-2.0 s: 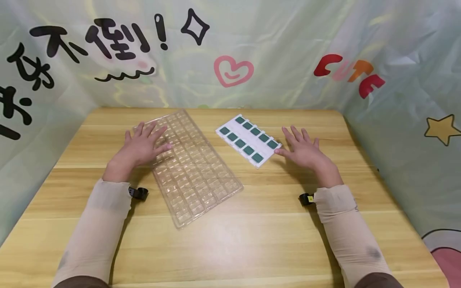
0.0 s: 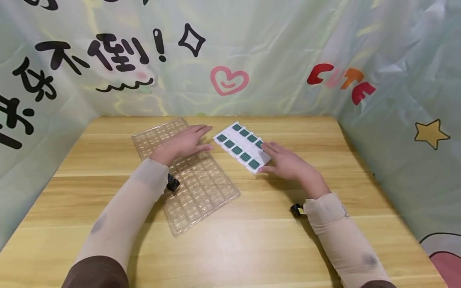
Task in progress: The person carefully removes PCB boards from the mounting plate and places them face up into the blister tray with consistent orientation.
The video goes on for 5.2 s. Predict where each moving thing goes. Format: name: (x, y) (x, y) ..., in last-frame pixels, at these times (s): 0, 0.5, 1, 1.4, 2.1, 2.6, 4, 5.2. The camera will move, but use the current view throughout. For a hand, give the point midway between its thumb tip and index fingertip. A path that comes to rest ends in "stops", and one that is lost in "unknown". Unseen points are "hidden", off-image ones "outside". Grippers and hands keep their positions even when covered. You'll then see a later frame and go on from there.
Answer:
clear plastic blister tray: (184, 170) (184, 170) (184, 170) (184, 170) (184, 170) (184, 170) (183, 174) (184, 180)
white mounting plate: (245, 147) (246, 148) (246, 147) (247, 147) (250, 149) (252, 150) (262, 156) (272, 162)
small green PCB board: (254, 164) (254, 164) (253, 165) (254, 164) (260, 165) (266, 166) (284, 170) (298, 172)
small green PCB board: (245, 157) (245, 157) (245, 158) (245, 157) (250, 158) (255, 160) (272, 167) (286, 172)
left hand: (216, 136) (225, 136) (230, 136) (233, 139) (233, 144) (234, 147) (241, 159) (251, 174)
right hand: (265, 158) (262, 164) (262, 166) (263, 169) (268, 169) (272, 167) (289, 170) (301, 172)

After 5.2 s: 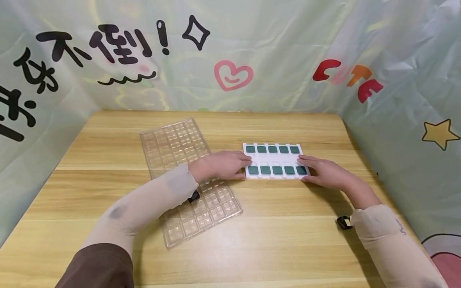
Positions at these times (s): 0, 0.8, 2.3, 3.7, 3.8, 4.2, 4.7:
clear plastic blister tray: (187, 176) (186, 177) (186, 177) (185, 177) (185, 177) (179, 181) (173, 181)
left hand: (254, 171) (251, 171) (201, 186) (199, 188) (198, 188) (193, 193) (185, 199)
right hand: (305, 170) (307, 172) (274, 182) (238, 211) (239, 208) (239, 198) (236, 188)

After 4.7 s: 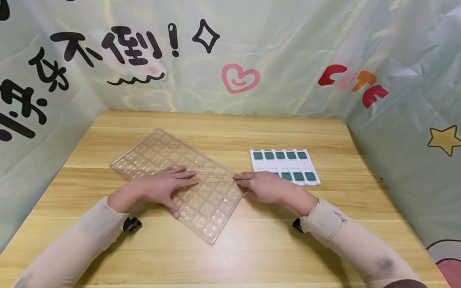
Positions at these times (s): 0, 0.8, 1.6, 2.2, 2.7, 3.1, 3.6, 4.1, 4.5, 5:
clear plastic blister tray: (179, 181) (174, 173) (172, 167) (180, 157) (178, 155) (179, 156) (178, 156) (177, 158) (174, 159) (174, 160)
white mounting plate: (283, 166) (283, 166) (283, 166) (283, 166) (283, 166) (283, 166) (283, 167) (279, 162) (273, 159) (270, 158)
left hand: (192, 199) (194, 188) (201, 185) (204, 176) (203, 177) (204, 176) (205, 178) (203, 179) stops
right hand: (242, 189) (230, 205) (235, 189) (239, 176) (241, 174) (257, 175) (263, 176) (257, 169) (251, 166) (249, 163)

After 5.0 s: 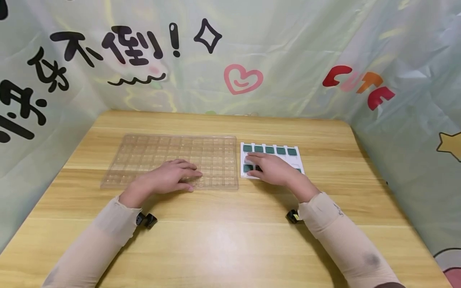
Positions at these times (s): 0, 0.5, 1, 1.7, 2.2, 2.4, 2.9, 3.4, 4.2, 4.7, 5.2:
small green PCB board: hidden hidden hidden (297, 172) (296, 172) (296, 171) (296, 172) (297, 171) (284, 163) (266, 157) (250, 151)
left hand: (201, 182) (194, 179) (194, 177) (193, 176) (193, 177) stops
right hand: (250, 166) (269, 160) (290, 162) (304, 171) (299, 173) (299, 173) (299, 173) (299, 172) (288, 165) (268, 159) (252, 153)

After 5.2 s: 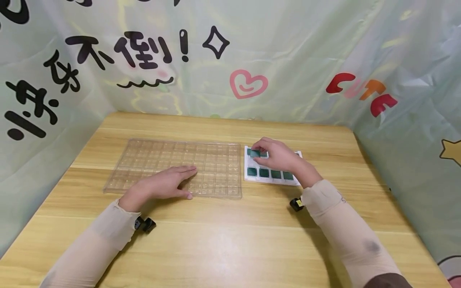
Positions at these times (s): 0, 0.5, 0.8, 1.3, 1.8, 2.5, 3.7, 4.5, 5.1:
small green PCB board: (255, 154) (243, 148) (236, 146) (231, 148) stops
right hand: (257, 156) (244, 149) (238, 147) (232, 149) (231, 150) (231, 150) (250, 151) (265, 160) (271, 165)

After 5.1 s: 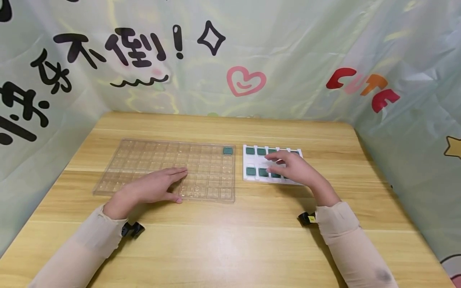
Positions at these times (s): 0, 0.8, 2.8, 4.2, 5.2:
small green PCB board: (287, 175) (287, 175) (288, 174) (286, 171) (264, 163)
right hand: (270, 164) (284, 172) (289, 175) (289, 173) (265, 165)

